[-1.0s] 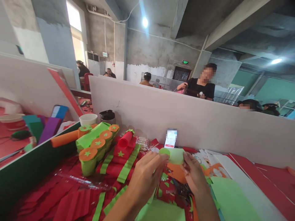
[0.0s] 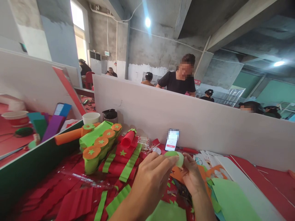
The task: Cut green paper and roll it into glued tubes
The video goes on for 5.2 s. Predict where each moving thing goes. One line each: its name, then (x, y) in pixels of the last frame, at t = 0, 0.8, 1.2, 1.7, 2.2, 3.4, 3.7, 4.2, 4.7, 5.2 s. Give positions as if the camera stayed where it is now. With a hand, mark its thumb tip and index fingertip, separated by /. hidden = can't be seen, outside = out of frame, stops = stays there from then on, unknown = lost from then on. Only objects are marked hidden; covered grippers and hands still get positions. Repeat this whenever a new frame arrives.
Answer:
light green rolled paper sheet: (175, 158) (180, 160) (181, 162) (179, 160) (183, 167) (168, 151) (168, 152) (167, 152) (169, 156) (170, 157)
left hand: (171, 166)/(179, 161) (178, 176)/(188, 168) (176, 173)/(183, 170) (177, 172)/(181, 169) (178, 176)/(180, 162) (158, 149)/(156, 154) (158, 150)/(158, 152) (159, 149)/(159, 152) (159, 151)/(156, 155) (160, 153)/(156, 156)
right hand: (185, 158)/(183, 154) (185, 159)/(183, 158) (185, 160)/(183, 158) (183, 162)/(184, 160) (184, 164)/(186, 161) (181, 156)/(181, 152) (180, 157)/(179, 152) (181, 163)/(180, 157) (181, 162)/(179, 155) (175, 162)/(172, 155)

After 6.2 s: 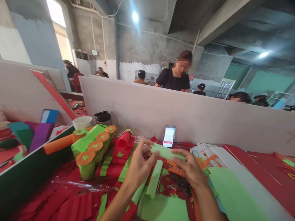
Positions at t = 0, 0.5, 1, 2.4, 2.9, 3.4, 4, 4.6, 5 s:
light green rolled paper sheet: (167, 153) (165, 155) (167, 155) (183, 167) (181, 163) (170, 156) stops
left hand: (159, 152)/(154, 148) (154, 151)/(152, 149) (157, 152)/(154, 150) (178, 173)/(183, 159) (178, 173)/(177, 153) (161, 152)/(159, 164) (161, 153)/(158, 162) (161, 152)/(157, 164) (166, 156)/(159, 163)
right hand: (172, 158)/(170, 152) (174, 154)/(170, 149) (172, 155)/(169, 149) (188, 165)/(186, 158) (187, 163)/(184, 158) (177, 156)/(172, 150) (175, 158)/(171, 151) (176, 157)/(173, 149) (178, 159)/(175, 151)

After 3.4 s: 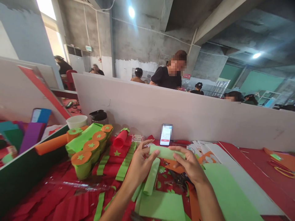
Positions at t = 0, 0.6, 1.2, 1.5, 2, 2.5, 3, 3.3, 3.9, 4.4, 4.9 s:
light green rolled paper sheet: (167, 153) (166, 154) (166, 153) (167, 155) (176, 159) (175, 158) (173, 157) (173, 157) (177, 161) (173, 156) (167, 153)
left hand: (158, 150)/(156, 161) (158, 151)/(155, 160) (158, 150)/(154, 162) (163, 154)/(156, 161) (173, 168)/(170, 151) (176, 171)/(176, 166) (170, 164)/(172, 169) (170, 165)/(172, 170) (162, 166)/(173, 153) (171, 166)/(171, 164) (158, 150)/(160, 154)
right hand: (173, 154)/(169, 148) (171, 155)/(168, 148) (172, 154)/(169, 147) (175, 156)/(172, 148) (184, 158)/(181, 150) (183, 157)/(181, 151) (182, 158)/(181, 153) (182, 159)/(181, 154) (185, 159)/(183, 154) (182, 156)/(180, 151) (174, 155)/(172, 143)

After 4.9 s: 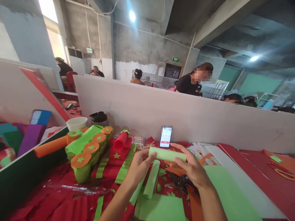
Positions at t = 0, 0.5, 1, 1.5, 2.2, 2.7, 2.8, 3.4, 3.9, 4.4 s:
light green rolled paper sheet: (167, 155) (167, 155) (167, 157) (166, 158) (167, 157) (167, 157) (167, 157) (166, 155) (175, 159) (177, 161)
left hand: (158, 152)/(161, 156) (161, 153)/(163, 156) (159, 155)/(160, 160) (159, 156)/(159, 162) (160, 155)/(157, 163) (160, 156)/(158, 162) (159, 155)/(157, 162) (161, 154)/(155, 162) (172, 166)/(168, 152) (173, 172)/(172, 154)
right hand: (175, 157)/(172, 145) (176, 155)/(173, 146) (173, 156)/(170, 148) (172, 158)/(168, 149) (173, 158)/(170, 149) (174, 160)/(171, 149) (173, 159)/(170, 149) (175, 158)/(173, 153) (183, 159)/(183, 154) unknown

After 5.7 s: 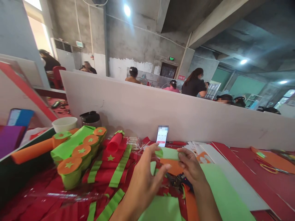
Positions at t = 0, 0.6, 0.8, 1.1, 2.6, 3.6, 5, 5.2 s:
light green rolled paper sheet: (167, 154) (163, 155) (162, 155) (163, 155) (162, 162) (163, 164) (157, 163) (155, 161)
left hand: (167, 165)/(162, 149) (157, 154)/(160, 155) (157, 154)/(159, 155) (158, 154)/(159, 156) (150, 166)/(156, 163) (154, 170)/(157, 165) (148, 174)/(155, 171) (147, 172)/(154, 168)
right hand: (179, 155)/(178, 150) (169, 154)/(166, 150) (169, 155)/(166, 150) (169, 155)/(166, 150) (175, 159)/(170, 152) (174, 164)/(167, 158) (191, 192)/(190, 182) (192, 190)/(190, 182)

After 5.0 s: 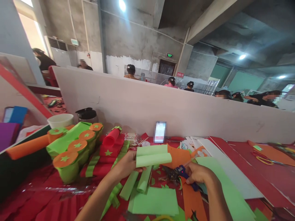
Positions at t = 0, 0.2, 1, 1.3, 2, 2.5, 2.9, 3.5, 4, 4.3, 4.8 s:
light green rolled paper sheet: (153, 156) (152, 155) (149, 150) (152, 154) (156, 161) (157, 165) (158, 165) (155, 166) stops
blue hot glue gun: (180, 173) (180, 171) (183, 148) (195, 142) (183, 150) (175, 151) (172, 154) (164, 157) (163, 156) (161, 159) (163, 159)
left hand: (145, 167)/(152, 164) (143, 165)/(150, 161) (142, 160)/(147, 153) (143, 164)/(151, 158) (145, 170)/(156, 160) (147, 173)/(157, 161) (149, 173)/(157, 162) (153, 173)/(157, 157) (153, 172)/(157, 157) stops
right hand: (188, 183)/(187, 174) (189, 181)/(187, 174) (187, 155)/(184, 150) (197, 147)/(194, 146) (179, 157)/(180, 157) (174, 157)/(172, 159) (170, 160)/(169, 157) (160, 160)/(169, 166) (158, 160)/(168, 165) (157, 163)/(167, 168) (159, 163)/(168, 169)

